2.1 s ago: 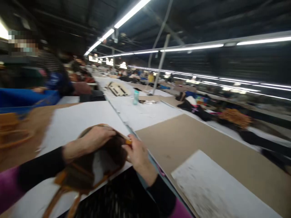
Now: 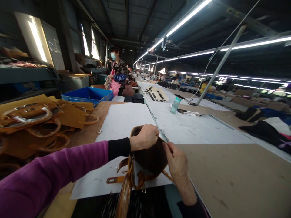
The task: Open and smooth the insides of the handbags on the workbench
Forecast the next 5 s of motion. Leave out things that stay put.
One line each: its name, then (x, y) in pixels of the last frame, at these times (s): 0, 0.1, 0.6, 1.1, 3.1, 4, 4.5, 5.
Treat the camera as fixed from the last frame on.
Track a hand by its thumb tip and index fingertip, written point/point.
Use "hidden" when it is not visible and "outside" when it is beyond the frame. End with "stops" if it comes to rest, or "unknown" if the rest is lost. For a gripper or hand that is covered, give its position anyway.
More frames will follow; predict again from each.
mustard-yellow handbag with brown lining: (146, 157) (147, 158) (142, 162) (146, 162) (147, 169) (154, 174) (149, 172) (152, 178)
left hand: (154, 137)/(156, 139) (155, 137)/(156, 139) (145, 139)/(151, 133) (152, 140)/(154, 137) (161, 140)/(156, 130) (149, 140)/(153, 140) (151, 139)/(154, 139) (152, 139)/(155, 141)
right hand: (165, 144)/(164, 149) (164, 142)/(163, 148) (172, 149)/(172, 157) (173, 150)/(172, 156) (168, 147)/(166, 147) (163, 146)/(162, 148) (160, 142)/(161, 143) (163, 144)/(161, 146)

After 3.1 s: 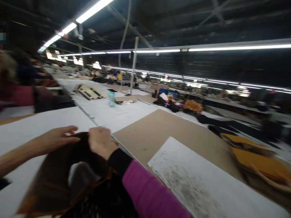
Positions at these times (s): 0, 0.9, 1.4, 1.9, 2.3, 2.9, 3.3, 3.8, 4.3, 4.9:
mustard-yellow handbag with brown lining: (70, 174) (84, 172) (79, 174) (83, 176) (81, 178) (86, 175) (83, 176) (76, 178) (75, 178) (75, 176)
left hand: (83, 137)/(79, 130) (72, 145)/(79, 141) (75, 141)/(81, 140) (76, 141)/(83, 141) (76, 142)/(82, 143) (78, 142)/(83, 141) (78, 141)/(80, 142) (48, 171)/(52, 160) (47, 158)/(53, 160) (63, 148)/(64, 151)
right hand: (92, 139)/(93, 140) (89, 140)/(90, 143) (86, 139)/(89, 140) (88, 139)/(88, 142) (84, 142)/(83, 146) (88, 137)/(87, 139) (84, 137)/(86, 140) (88, 137)/(83, 139) (85, 141)/(84, 145) (80, 139)/(85, 144)

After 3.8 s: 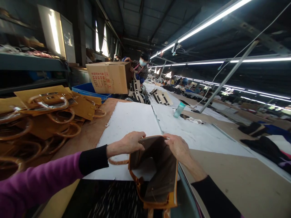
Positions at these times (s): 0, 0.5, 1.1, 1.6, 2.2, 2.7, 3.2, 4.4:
mustard-yellow handbag with brown lining: (154, 170) (153, 169) (152, 166) (149, 164) (151, 161) (152, 164) (149, 169) (152, 187)
left hand: (144, 149)/(145, 142) (146, 140)/(145, 142) (152, 138)/(150, 140) (154, 138)/(155, 140) (140, 135)/(141, 137) (141, 137)/(143, 139) (144, 139)/(145, 141) (162, 144)/(163, 149)
right hand: (168, 141)/(162, 139) (166, 143)/(162, 145) (163, 139)/(163, 145) (158, 137)/(157, 141) (161, 140)/(162, 146) (157, 139)/(160, 146) (148, 138)/(149, 144) (160, 146)/(158, 146)

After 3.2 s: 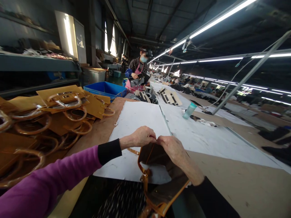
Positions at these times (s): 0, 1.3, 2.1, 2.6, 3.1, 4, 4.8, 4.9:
mustard-yellow handbag with brown lining: (161, 173) (167, 195) (190, 167) (160, 164) (152, 154) stops
left hand: (155, 141)/(156, 143) (178, 149)/(179, 154) (169, 154)/(167, 142) (152, 135)/(151, 137) (150, 130)/(151, 131) (163, 137)/(165, 138) (160, 139)/(160, 142) (160, 138)/(161, 141)
right hand: (160, 140)/(160, 146) (174, 150)/(171, 150) (213, 181)/(210, 172) (198, 171)/(198, 167) (170, 158)/(171, 148) (173, 148)/(169, 141) stops

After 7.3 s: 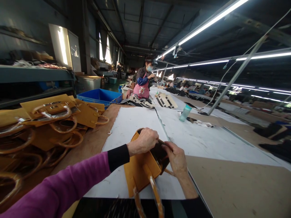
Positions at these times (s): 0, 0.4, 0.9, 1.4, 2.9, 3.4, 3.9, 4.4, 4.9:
mustard-yellow handbag with brown lining: (145, 162) (146, 163) (144, 161) (154, 167) (154, 172) (152, 172) (153, 168) (151, 169) (151, 169)
left hand: (157, 141)/(155, 142) (156, 140)/(156, 142) (152, 141)/(155, 138) (141, 140)/(152, 139) (156, 141)/(159, 144) (157, 141)/(159, 142) (143, 143)/(148, 143) (147, 143)/(147, 143) (150, 142)/(148, 142)
right hand: (163, 145)/(162, 144) (164, 144)/(162, 145) (161, 142)/(159, 147) (176, 153)/(174, 158) (169, 150)/(170, 153) (165, 145)/(165, 147) (162, 144)/(164, 149) (155, 143)/(155, 144) (156, 141)/(155, 144)

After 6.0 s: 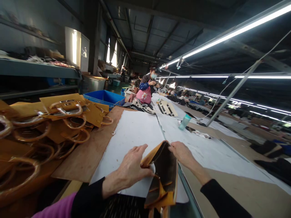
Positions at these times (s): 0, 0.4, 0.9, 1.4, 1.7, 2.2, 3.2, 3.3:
mustard-yellow handbag with brown lining: (161, 171) (157, 173) (152, 167) (153, 171) (153, 172) (151, 170) (151, 173) (152, 175)
left hand: (152, 174)/(148, 150) (144, 161)/(148, 159) (142, 149)/(145, 146) (157, 152)/(158, 153) (159, 150)/(160, 153) (159, 148)/(159, 151) (160, 149)/(160, 151) (159, 153)/(159, 149)
right hand: (171, 147)/(172, 152) (172, 158)/(171, 155) (170, 156)/(172, 161) (168, 157)/(168, 160) (166, 156)/(168, 161) (165, 152)/(164, 153) (163, 153)/(161, 151) (162, 153)/(161, 154)

